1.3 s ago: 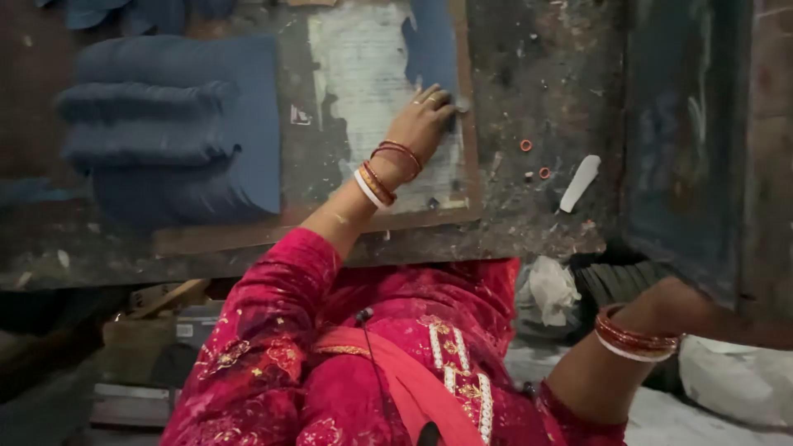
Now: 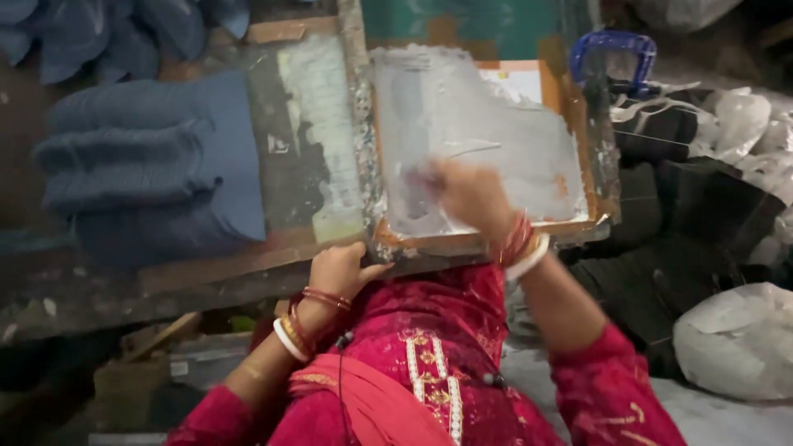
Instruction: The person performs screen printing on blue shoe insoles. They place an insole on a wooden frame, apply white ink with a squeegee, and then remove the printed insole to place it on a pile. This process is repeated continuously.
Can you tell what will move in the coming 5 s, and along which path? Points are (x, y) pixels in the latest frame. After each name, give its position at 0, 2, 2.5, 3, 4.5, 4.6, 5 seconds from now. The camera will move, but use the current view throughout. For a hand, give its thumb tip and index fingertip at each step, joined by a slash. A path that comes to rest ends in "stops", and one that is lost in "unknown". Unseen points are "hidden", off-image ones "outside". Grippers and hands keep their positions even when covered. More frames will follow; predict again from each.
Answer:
wooden screen printing frame: (481, 99) (628, 86) (631, 94) (635, 104) (650, 100) (656, 105) (655, 106)
blue insole: hidden hidden (265, 126) (311, 137) (364, 64) (391, 82) (395, 120)
left hand: (389, 265)/(357, 266) (144, 85)/(141, 69) (252, 130)/(216, 100) (365, 198)/(361, 167) (398, 142)/(410, 124) (412, 164)/(424, 149) (418, 208)/(426, 183)
right hand: (415, 182)/(426, 175) (699, 288)/(734, 265) unknown

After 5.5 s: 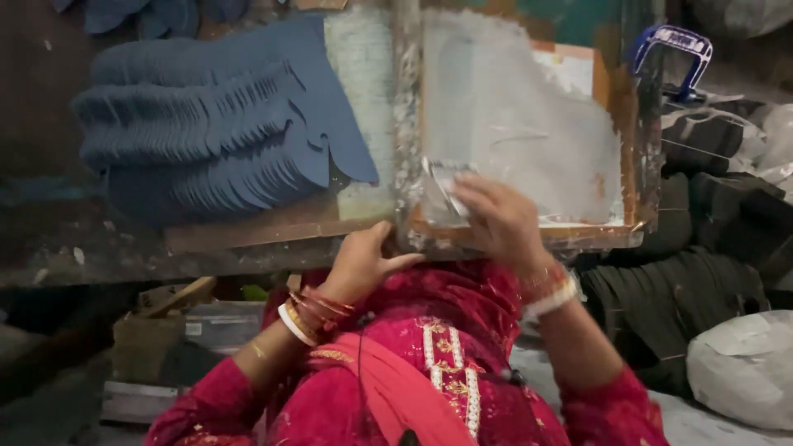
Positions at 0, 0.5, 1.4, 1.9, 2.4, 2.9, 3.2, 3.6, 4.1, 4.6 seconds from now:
wooden screen printing frame: (527, 99) (526, 99) (673, 130) (691, 144) (705, 153) (571, 117) (525, 114) (520, 109) (529, 108) (521, 110)
small flat squeegee: (446, 188) (446, 140) hidden hidden hidden (571, 256) (568, 114) (451, 211) (453, 82) (519, 220)
blue insole: (339, 114) (339, 114) (339, 114) (343, 130) (435, 112) (444, 127) hidden hidden hidden hidden
left hand: (420, 260)/(404, 246) (410, 258)/(381, 247) (422, 129)/(412, 114) (380, 205)/(380, 189) (431, 214)/(446, 196) (442, 265)/(451, 250) (411, 266)/(391, 254) (410, 261)/(384, 252) (412, 262)/(381, 256) (426, 262)/(403, 250)
right hand: (466, 212)/(455, 187) (459, 158)/(440, 143) (698, 317)/(769, 302) (709, 290)/(762, 276) (733, 280)/(784, 258) (554, 241)/(565, 228) (570, 119)/(572, 102) (462, 219)/(461, 202) (464, 93)/(450, 72) (535, 236)/(528, 218)

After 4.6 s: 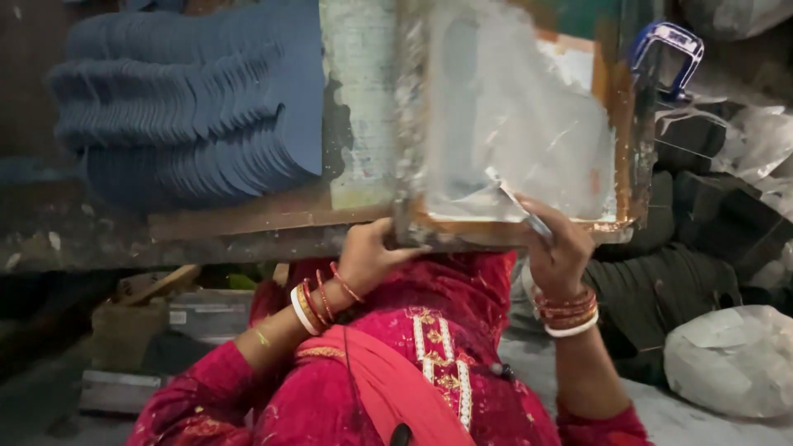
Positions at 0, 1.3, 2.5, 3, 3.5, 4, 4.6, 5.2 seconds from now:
wooden screen printing frame: (523, 93) (666, 110) (717, 142) (549, 105) (528, 106) (526, 101) (534, 105) (654, 91)
small flat squeegee: (518, 204) hidden hidden (526, 192) (481, 179) (452, 39) (514, 204) hidden
blue insole: hidden hidden (432, 100) hidden hidden hidden hidden (424, 128)
left hand: (424, 247)/(399, 236) (372, 195)/(377, 164) (432, 199)/(447, 174) (399, 206)/(412, 201) (412, 240)/(385, 230) (412, 245)/(379, 239) (426, 262)/(416, 251) (408, 116)/(411, 96)
right hand: (533, 221)/(528, 203) (710, 288)/(733, 268) (737, 280)/(787, 268) (545, 216)/(558, 207) (479, 181)/(488, 172) (455, 61)/(443, 37) (525, 222)/(530, 210) (705, 291)/(752, 299)

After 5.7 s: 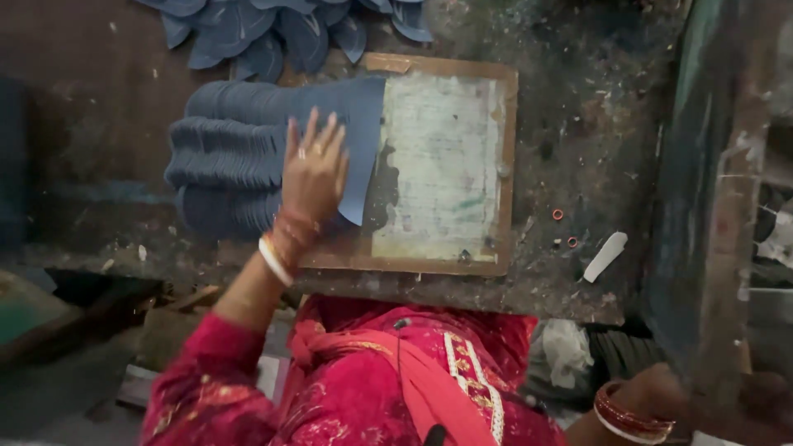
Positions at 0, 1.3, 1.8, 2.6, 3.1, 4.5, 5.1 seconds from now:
wooden screen printing frame: (719, 198) (752, 226) (745, 229) (589, 163) (593, 173) (745, 195) (774, 226)
small flat squeegee: hidden outside outside (521, 109) (532, 276) hidden hidden
blue insole: (359, 149) (503, 103) (497, 150) hidden hidden hidden hidden
blue insole: hidden hidden hidden hidden hidden (365, 121) (496, 108)
left hand: (346, 151)/(341, 128) (495, 188)/(510, 176) (486, 242)/(498, 229) (444, 289)/(418, 278) (450, 296)/(443, 280) (357, 187)/(357, 176) (491, 195)/(501, 179)
right hand: (754, 385)/(791, 381) outside (781, 367)/outside (531, 127)/(519, 107) (544, 297)/(540, 277) (750, 387)/(792, 380) outside

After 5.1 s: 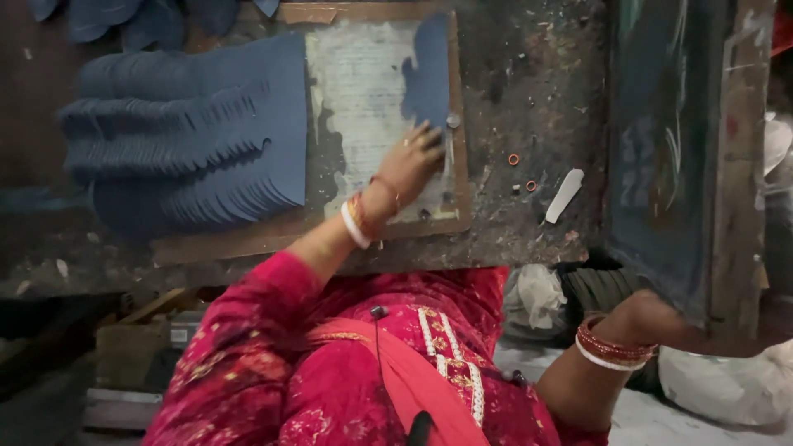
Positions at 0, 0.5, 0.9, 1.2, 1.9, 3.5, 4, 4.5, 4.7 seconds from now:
wooden screen printing frame: (691, 149) (656, 149) (518, 122) (519, 124) (513, 114) (647, 126) (657, 127) (668, 129) (673, 130)
small flat squeegee: hidden (707, 233) (518, 161) (499, 65) (455, 157) hidden hidden hidden hidden
blue insole: (428, 77) (431, 127) hidden hidden hidden (426, 147) hidden hidden hidden
blue insole: hidden hidden hidden hidden hidden hidden hidden (271, 115) (303, 124)
left hand: (439, 167)/(446, 148) (440, 229)/(445, 216) (405, 269)/(376, 252) (406, 267)/(384, 256) (404, 256)/(377, 253) (408, 148)/(406, 123) (275, 135)/(265, 122) (291, 201)/(281, 190) (335, 216)/(331, 207)
right hand: (743, 288)/(759, 252) (700, 285)/(718, 263) (517, 162)/(515, 150) (509, 75)/(506, 54) (466, 164)/(468, 158) (692, 299)/(733, 301) unknown

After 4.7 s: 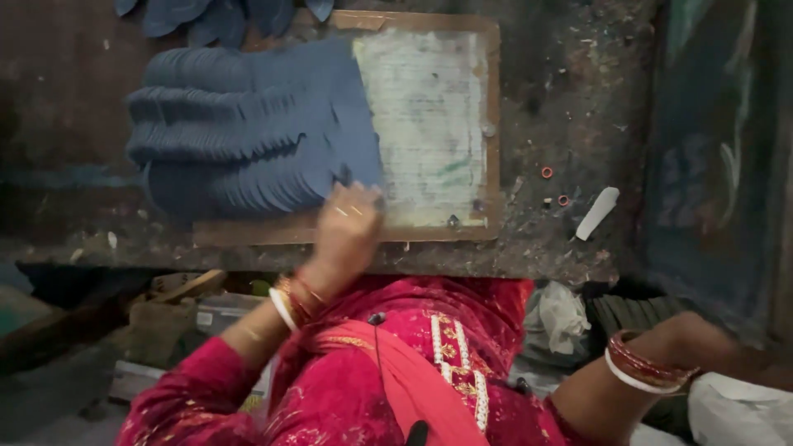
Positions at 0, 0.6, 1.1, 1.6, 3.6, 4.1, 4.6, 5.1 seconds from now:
wooden screen printing frame: (729, 155) (743, 174) (615, 157) (554, 129) hidden hidden (737, 88) (712, 132)
small flat squeegee: hidden hidden (627, 276) (498, 217) hidden hidden hidden (781, 278)
blue insole: (353, 124) (463, 122) (473, 133) hidden hidden hidden hidden hidden
blue insole: hidden hidden hidden hidden hidden (322, 109) (429, 72) (462, 132)
left hand: (373, 215)/(370, 206) (449, 215)/(469, 191) (463, 255)/(470, 250) (432, 255)/(402, 245) (342, 45)/(319, 4) (332, 170)/(328, 161) (435, 161)/(451, 143) (446, 213)/(459, 197)
right hand: (765, 346)/outside (790, 330)/outside (626, 257)/(641, 248) (512, 222)/(512, 202) unknown

